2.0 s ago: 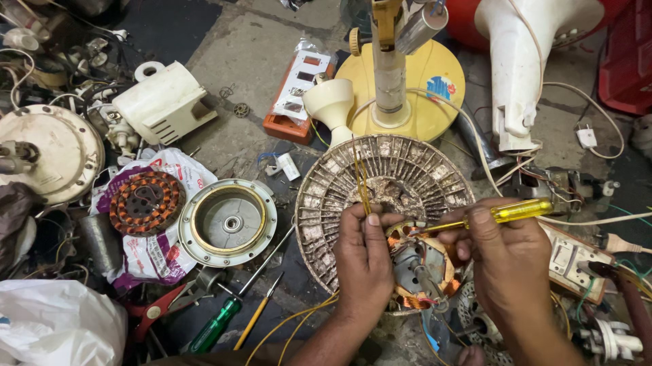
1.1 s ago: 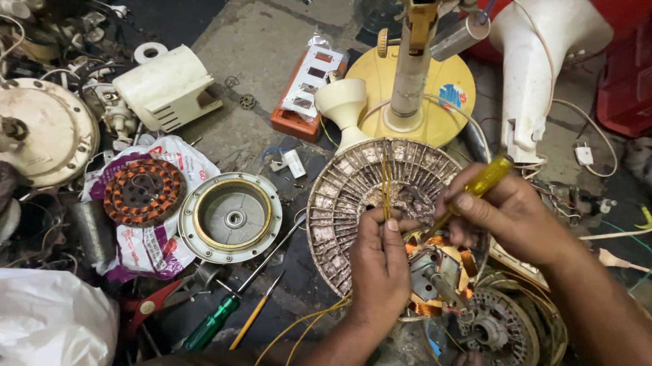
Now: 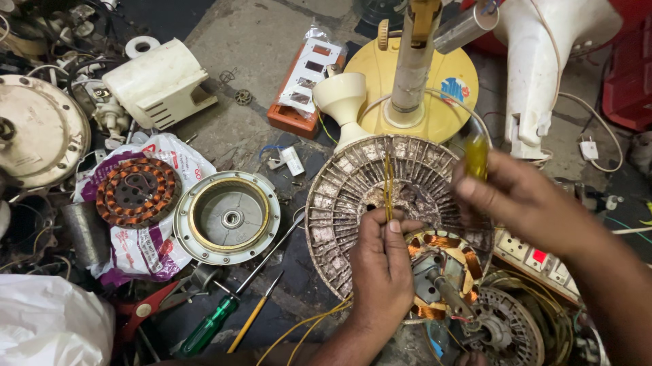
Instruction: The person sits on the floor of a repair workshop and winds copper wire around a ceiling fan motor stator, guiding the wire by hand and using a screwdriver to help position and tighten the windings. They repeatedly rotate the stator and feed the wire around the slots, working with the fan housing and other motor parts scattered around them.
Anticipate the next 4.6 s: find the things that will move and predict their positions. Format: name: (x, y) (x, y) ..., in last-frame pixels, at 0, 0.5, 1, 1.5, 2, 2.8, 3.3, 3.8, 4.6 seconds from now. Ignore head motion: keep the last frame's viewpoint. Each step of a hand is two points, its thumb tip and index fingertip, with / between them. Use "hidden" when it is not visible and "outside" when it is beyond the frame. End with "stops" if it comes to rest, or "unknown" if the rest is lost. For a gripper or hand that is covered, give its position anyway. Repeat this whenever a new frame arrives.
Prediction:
yellow-handled tester screwdriver: (475, 168) (440, 250) (487, 206) (446, 230) (567, 190) (525, 247) (530, 251) (519, 241) (526, 243)
right hand: (462, 190)/(457, 192) (465, 263)/(430, 242) (483, 222)/(471, 212) (452, 249)/(417, 221) (552, 177)/(511, 192) (493, 246)/(492, 245) (498, 243)/(501, 239) (481, 224)/(491, 238) (489, 225)/(494, 234)

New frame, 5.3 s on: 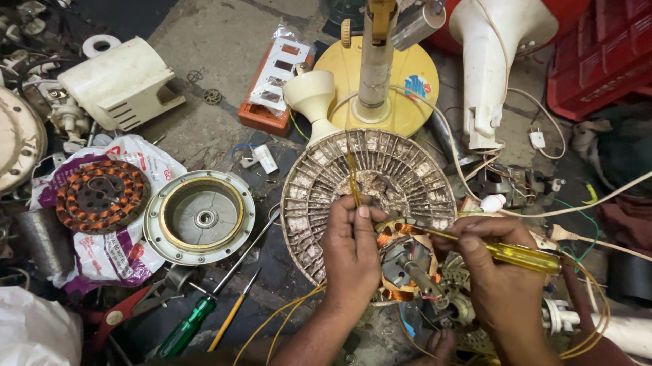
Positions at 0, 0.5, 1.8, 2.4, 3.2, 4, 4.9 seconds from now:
yellow-handled tester screwdriver: (494, 250) (436, 232) (407, 222) (512, 190) (482, 228) (482, 238) (485, 223)
pair of thin yellow wires: (357, 196) (367, 193) (372, 195) (365, 195) stops
right hand: (465, 236)/(472, 232) (452, 243)/(406, 213) (425, 238)/(402, 216) (514, 175)/(493, 180) (450, 232)/(460, 216) (446, 241)/(453, 227) (459, 226)/(463, 212)

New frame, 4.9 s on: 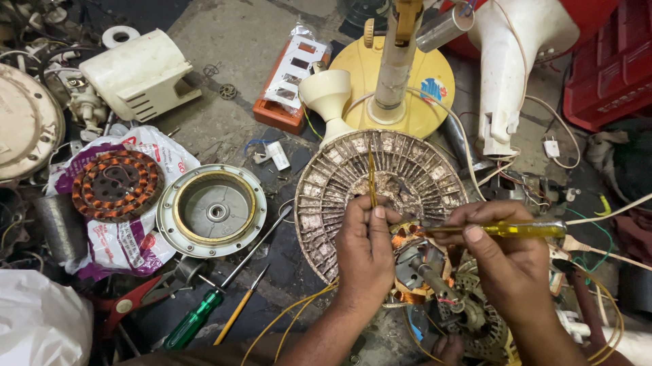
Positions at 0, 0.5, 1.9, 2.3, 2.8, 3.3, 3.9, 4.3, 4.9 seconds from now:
yellow-handled tester screwdriver: (496, 230) (489, 233) (489, 233) (498, 227) (492, 225) (499, 227) (490, 232) (497, 224) (474, 221)
pair of thin yellow wires: (373, 195) (373, 195) (374, 195) (375, 196) (374, 196) (375, 195) (374, 194) (357, 191) (372, 205)
left hand: (380, 210)/(386, 206) (380, 210)/(387, 206) (381, 210)/(387, 206) (383, 211)/(387, 205) (381, 210)/(388, 206) (382, 209)/(387, 205) (381, 209)/(387, 206) (361, 204)/(367, 199) (387, 232)/(383, 224)
right hand: (470, 232)/(474, 218) (463, 235)/(466, 223) (460, 237)/(466, 224) (471, 228)/(478, 218) (462, 230)/(470, 216) (472, 230)/(478, 216) (462, 233)/(468, 221) (474, 225)/(477, 214) (454, 219)/(456, 211)

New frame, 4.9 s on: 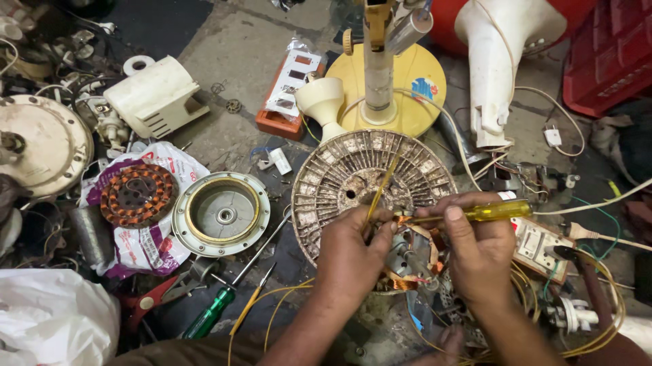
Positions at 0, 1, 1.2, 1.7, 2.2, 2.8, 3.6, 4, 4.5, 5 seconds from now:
yellow-handled tester screwdriver: (474, 213) (463, 213) (463, 211) (460, 210) (461, 205) (526, 240) (534, 359) outside (441, 362) (449, 365)
pair of thin yellow wires: (374, 203) (359, 199) (352, 201) (373, 193) (343, 182) (330, 218) (346, 315) (345, 308) stops
left hand: (390, 229)/(386, 221) (379, 212)/(377, 219) (376, 205)/(377, 209) (383, 209)/(380, 207) (368, 187)/(367, 189) (330, 237)/(339, 238) (314, 241)/(316, 220) (327, 248)/(333, 226) (336, 247)/(343, 222) (333, 247)/(340, 219)
right hand: (453, 212)/(455, 205) (442, 209)/(445, 202) (442, 207)/(445, 201) (440, 207)/(444, 200) (444, 201)/(445, 197) (485, 237)/(487, 231) (504, 322)/(505, 299) (430, 347)/(430, 330) (420, 338)/(420, 325) (421, 338)/(425, 327)

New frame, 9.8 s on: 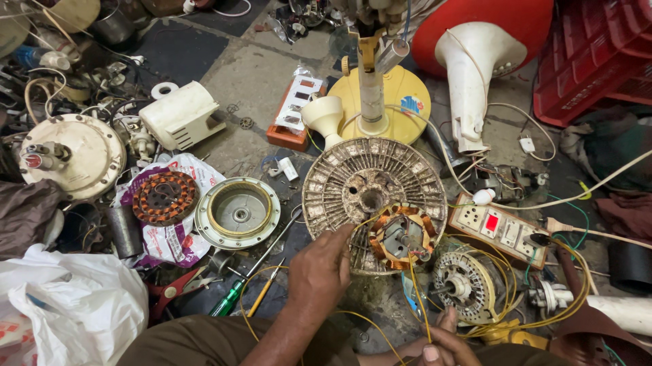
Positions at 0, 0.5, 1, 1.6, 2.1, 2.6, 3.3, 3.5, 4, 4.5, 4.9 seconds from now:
yellow-handled tester screwdriver: hidden hidden hidden hidden outside outside (450, 364) (391, 327) (508, 215) (477, 218) (474, 234)
pair of thin yellow wires: (352, 313) (353, 312) (353, 312) (355, 312) (357, 316) (354, 316) (355, 315) (352, 278) (338, 191) (354, 195) (356, 196)
left hand: (343, 251)/(348, 223) (345, 251)/(349, 223) (345, 252)/(349, 224) (346, 254)/(351, 225) (328, 288)/(340, 264) (320, 296)/(335, 270) (328, 277)/(332, 267) (349, 285)/(362, 287) (342, 196)/(348, 204) (360, 203)/(360, 205) (360, 205)/(359, 205)
right hand: (432, 338)/(431, 325) (434, 337)/(431, 324) (435, 337)/(432, 323) (435, 337)/(432, 322) (430, 347)/(427, 332) (426, 346)/(427, 330) (419, 338)/(417, 322) (369, 321)/(372, 310) (488, 208)/(490, 204) (442, 215)/(449, 214) (429, 227)/(441, 225)

